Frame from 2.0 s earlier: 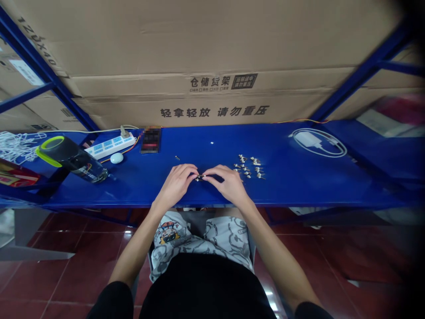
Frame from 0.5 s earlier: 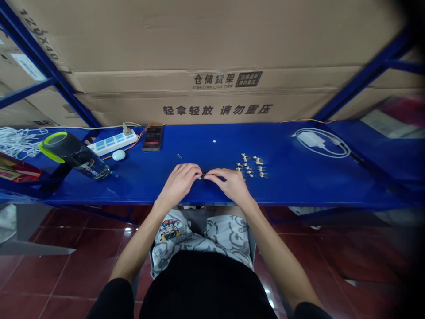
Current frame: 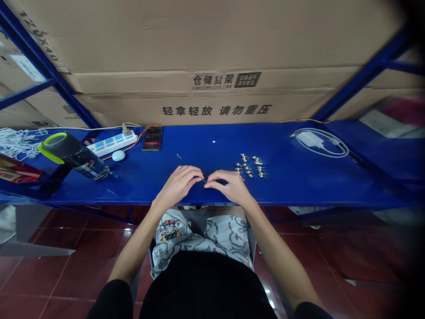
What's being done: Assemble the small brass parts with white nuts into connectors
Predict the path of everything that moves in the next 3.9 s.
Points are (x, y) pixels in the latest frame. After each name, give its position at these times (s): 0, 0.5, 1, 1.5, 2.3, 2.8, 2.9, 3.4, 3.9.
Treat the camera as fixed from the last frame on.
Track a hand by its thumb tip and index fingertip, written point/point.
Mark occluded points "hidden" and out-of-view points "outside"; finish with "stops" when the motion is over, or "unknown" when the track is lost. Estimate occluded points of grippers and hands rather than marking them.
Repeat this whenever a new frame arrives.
small white nut: (205, 185) (205, 182) (209, 177) (213, 177) (213, 179) (214, 180) (212, 181) (211, 174) (207, 173)
right hand: (204, 184)/(206, 185) (206, 181)/(207, 183) (209, 175)/(210, 175) (212, 175)/(212, 177) (212, 175)/(211, 179) (213, 175)/(214, 177) (211, 176)/(212, 178) (211, 171)/(212, 172) (209, 170)/(206, 173)

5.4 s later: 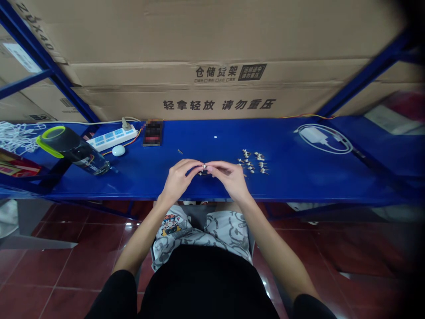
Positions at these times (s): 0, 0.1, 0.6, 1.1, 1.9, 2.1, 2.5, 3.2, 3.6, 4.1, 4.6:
small brass pin: (180, 152) (180, 152) (180, 152) (180, 152) (180, 152) (180, 152) (180, 152) hidden hidden (190, 165) (191, 164)
small white nut: (215, 136) (215, 136) (215, 136) (215, 136) (215, 136) (215, 136) (215, 136) (215, 136) (215, 136) (215, 140) (210, 159)
left hand: (203, 169)/(205, 166) (203, 168)/(204, 166) (192, 166)/(198, 162) (192, 168)/(197, 163) (192, 168)/(197, 162) (192, 168)/(197, 162) (192, 168)/(197, 162) (191, 167)/(191, 158) (180, 166)/(191, 155) (186, 165)/(188, 163) (186, 163)/(187, 164)
right hand: (208, 169)/(206, 165) (208, 167)/(205, 165) (207, 164)/(202, 166) (215, 167)/(204, 164) (216, 170)/(208, 162) (216, 171)/(208, 162) (216, 171)/(207, 162) (216, 171)/(207, 162) (222, 154)/(211, 146) (221, 143)/(217, 142) (213, 159)/(209, 159)

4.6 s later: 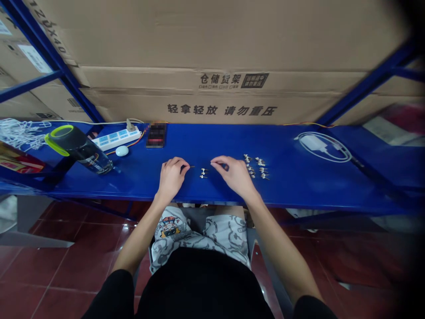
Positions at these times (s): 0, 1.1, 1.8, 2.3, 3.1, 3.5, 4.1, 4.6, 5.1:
small brass pin: (193, 167) (205, 171) (206, 174) (208, 176) (205, 172) (204, 167) stops
small white nut: (211, 162) (209, 173) (208, 175) (209, 176) (206, 172) (203, 167) stops
left hand: (188, 166)/(189, 167) (203, 171)/(204, 170) (205, 174)/(205, 174) (208, 178)/(207, 178) (204, 172)/(203, 171) (192, 168)/(198, 163) stops
right hand: (214, 163)/(211, 162) (209, 174)/(211, 172) (208, 176)/(211, 176) (208, 179)/(207, 180) (210, 172)/(207, 172) (210, 163)/(206, 166) (210, 167)/(206, 167) (214, 172)/(210, 163) (214, 174)/(211, 164)

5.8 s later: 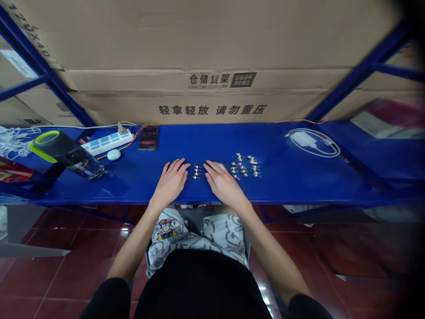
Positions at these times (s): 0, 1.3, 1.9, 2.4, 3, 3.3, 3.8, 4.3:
small brass pin: hidden hidden (236, 177) (236, 177) (236, 177) (236, 177) (236, 177) (198, 177)
small white nut: hidden hidden (234, 176) (234, 176) (234, 176) (234, 176) (235, 176) (200, 177)
left hand: (185, 171)/(190, 165) (177, 172)/(179, 155) (179, 172)/(181, 155) (181, 172)/(182, 155) (183, 172)/(187, 164) (183, 172)/(187, 164) (183, 172)/(187, 164) (195, 177)/(197, 176)
right hand: (207, 173)/(201, 164) (195, 155)/(202, 142) (210, 156)/(211, 141) (221, 150)/(220, 132) (199, 184)/(191, 179) (199, 183)/(192, 179) (239, 178)/(238, 175) (200, 178)/(196, 178)

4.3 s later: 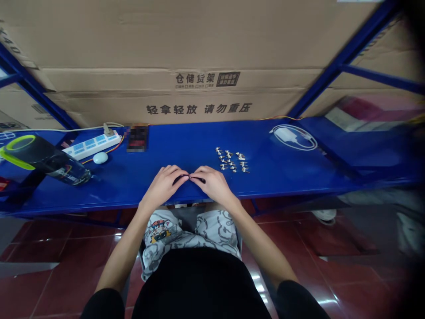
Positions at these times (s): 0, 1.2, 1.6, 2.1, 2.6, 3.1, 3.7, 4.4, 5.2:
small brass pin: (189, 176) (187, 177) (187, 177) (188, 179) (187, 179) (187, 180) (187, 180) (171, 167) (170, 165)
small white nut: (191, 176) hidden hidden hidden hidden (189, 180) (190, 181) (205, 167) (205, 167)
small brass pin: (224, 168) (224, 168) (224, 168) (224, 168) (224, 168) (224, 168) (224, 168) (209, 173) (193, 178)
small white nut: (222, 168) (222, 168) (222, 168) (222, 168) (222, 168) (222, 168) (222, 168) (210, 173) (195, 178)
left hand: (186, 177)/(188, 175) (185, 177)/(185, 178) (185, 178)/(185, 179) (188, 180)/(186, 180) (188, 179)/(187, 179) (186, 180)/(185, 181) (186, 180)/(185, 181) (168, 167)/(168, 167) (188, 176)/(189, 177)
right hand: (191, 177)/(187, 178) (189, 178)/(186, 178) (189, 178)/(186, 178) (190, 180)/(187, 179) (190, 180)/(188, 180) (191, 182)/(189, 182) (192, 181)/(190, 183) (216, 167)/(209, 164) (197, 178)/(197, 180)

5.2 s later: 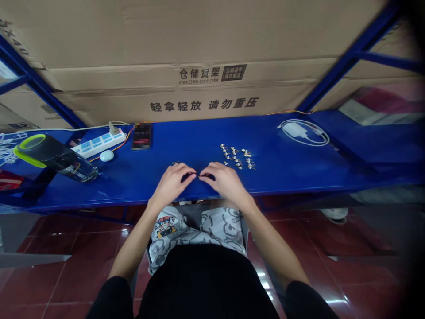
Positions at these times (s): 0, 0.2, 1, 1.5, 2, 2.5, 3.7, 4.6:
small brass pin: (199, 175) (195, 177) (188, 172) (176, 163) stops
small white nut: (200, 175) (197, 177) (202, 172) (206, 167) (206, 167) (206, 167) (206, 167) hidden
small brass pin: (226, 163) (226, 163) (226, 163) (226, 161) (197, 177) (194, 179) (176, 164) (176, 164)
small white nut: (226, 163) (226, 163) (226, 163) (225, 161) (197, 177) (195, 180) (211, 168) hidden
brass connector with white nut: (228, 158) (228, 158) (228, 158) (228, 158) (228, 158) (228, 158) (225, 157) (193, 177)
left hand: (193, 174)/(194, 174) (195, 175)/(196, 177) (184, 173)/(186, 174) (173, 165)/(175, 164) (187, 173)/(190, 173) (192, 178)/(195, 179) (173, 167)/(174, 167) (193, 178)/(193, 179)
right hand: (202, 175)/(202, 177) (195, 177)/(195, 179) (203, 171)/(200, 173) (225, 163)/(223, 160) (199, 175)/(199, 176) (194, 180)/(192, 182) (227, 158)/(222, 158) (195, 177)/(192, 178)

